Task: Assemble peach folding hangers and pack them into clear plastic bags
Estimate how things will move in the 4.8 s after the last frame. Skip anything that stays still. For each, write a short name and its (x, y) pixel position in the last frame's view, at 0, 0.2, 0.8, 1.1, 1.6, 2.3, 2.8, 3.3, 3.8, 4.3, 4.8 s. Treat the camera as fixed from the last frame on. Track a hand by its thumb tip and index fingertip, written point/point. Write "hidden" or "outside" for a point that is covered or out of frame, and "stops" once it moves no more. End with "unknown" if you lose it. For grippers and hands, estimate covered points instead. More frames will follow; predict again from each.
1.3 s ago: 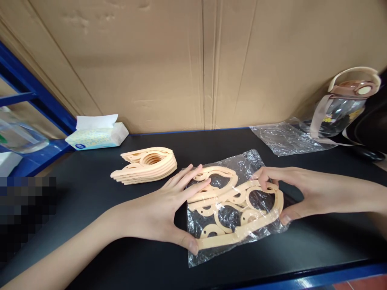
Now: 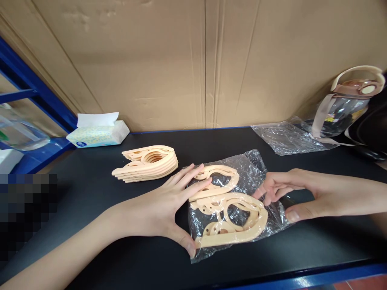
right hand: (287, 224)/(262, 204) (290, 223)/(265, 203) (288, 225)/(260, 204) (287, 223)/(262, 205) (288, 227)/(258, 205) (282, 215)/(259, 205) (279, 214)/(258, 206) (278, 215)/(258, 207) (279, 216)/(262, 209) (278, 218)/(258, 208) (276, 218)/(256, 206)

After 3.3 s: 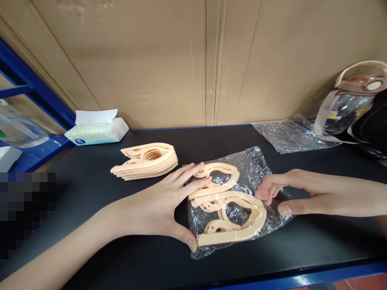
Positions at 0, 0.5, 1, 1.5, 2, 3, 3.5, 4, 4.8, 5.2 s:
right hand: (279, 213)/(259, 206) (280, 214)/(262, 207) (279, 217)/(259, 206) (277, 216)/(257, 204) (279, 219)/(256, 200) (276, 207)/(258, 202) (266, 202)/(241, 184) (267, 205)/(268, 206) (265, 181)/(256, 197) (258, 184)/(262, 197)

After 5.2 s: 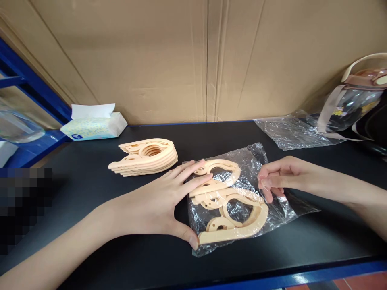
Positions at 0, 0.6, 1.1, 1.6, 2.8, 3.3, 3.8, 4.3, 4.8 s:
peach folding hanger: (235, 214) (235, 214) (235, 214) (235, 214) (233, 209) (231, 207) (228, 211) stops
peach folding hanger: (143, 149) (143, 149) (143, 149) (143, 149) (143, 149) (143, 149) (143, 149) (157, 147) (204, 189)
right hand: (261, 182)/(265, 195) (259, 181)/(267, 190) (257, 177)/(270, 186) (254, 174)/(251, 167) (232, 175)/(227, 170) (240, 174)/(229, 166) (243, 165)/(238, 162) (243, 165)/(237, 163) (236, 195)/(236, 194)

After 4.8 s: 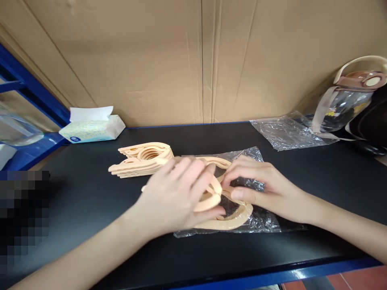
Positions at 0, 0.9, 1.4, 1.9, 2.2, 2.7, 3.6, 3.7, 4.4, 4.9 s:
peach folding hanger: (197, 189) (223, 176) (229, 174) (246, 172) (276, 161) (265, 179) (238, 181) (236, 180) (232, 185) (223, 185)
left hand: (223, 203)/(209, 169) (213, 194)/(208, 157) (217, 195)/(212, 160) (221, 204)/(218, 157) (216, 202)/(217, 162) (216, 203)/(216, 167) (216, 202)/(215, 168) (217, 202)/(214, 168) (218, 209)/(215, 169) (217, 208)/(218, 170)
right hand: (227, 195)/(227, 193) (238, 160)/(250, 174) (230, 191)/(224, 154) (241, 192)/(231, 157) (273, 173)/(266, 153) (268, 197)/(247, 169) (243, 202)/(222, 158) (240, 202)/(221, 158) (255, 199)/(230, 157) (249, 197)/(226, 165)

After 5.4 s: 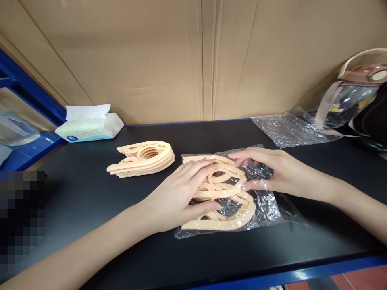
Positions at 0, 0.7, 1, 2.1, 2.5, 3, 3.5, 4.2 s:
peach folding hanger: (224, 213) (224, 213) (224, 213) (236, 219) (237, 219) (232, 209) (241, 207) (222, 169)
peach folding hanger: (216, 180) (217, 177) (216, 178) (219, 175) (216, 174) (214, 171) (213, 173) (215, 154)
clear plastic bag of hangers: (232, 193) (234, 194) (233, 195) (237, 199) (231, 197) (224, 193) (220, 191) (215, 163)
left hand: (221, 207)/(221, 167) (221, 206)/(221, 165) (222, 206)/(222, 165) outside/(253, 217) outside/(256, 217) (242, 253)/(259, 219) (237, 234)/(246, 231) (215, 188)/(242, 176)
right hand: (243, 188)/(227, 158) (251, 164)/(238, 165) (249, 167)/(238, 170) (253, 164)/(233, 145) (238, 194)/(219, 160) (230, 190)/(214, 163) (228, 187)/(213, 163) (240, 163)/(226, 142)

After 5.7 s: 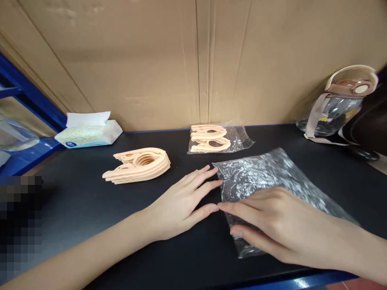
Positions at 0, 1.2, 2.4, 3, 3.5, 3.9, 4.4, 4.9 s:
empty clear plastic bag: (275, 192) (243, 204) (240, 197) (236, 206) (233, 204) (234, 203) (233, 202) (225, 205)
left hand: (214, 209)/(223, 184) (191, 172)/(197, 175) (192, 172)/(197, 166) (215, 254)/(215, 181) (213, 221)/(206, 183) (213, 232)/(209, 166) (212, 223)/(208, 167) (209, 200)/(204, 159)
right hand: (235, 226)/(223, 214) (224, 266)/(210, 259) (229, 276)/(211, 260) (232, 204)/(226, 194) (243, 174)/(258, 180) (235, 168)/(224, 168) (241, 152)/(242, 161) (230, 193)/(219, 186)

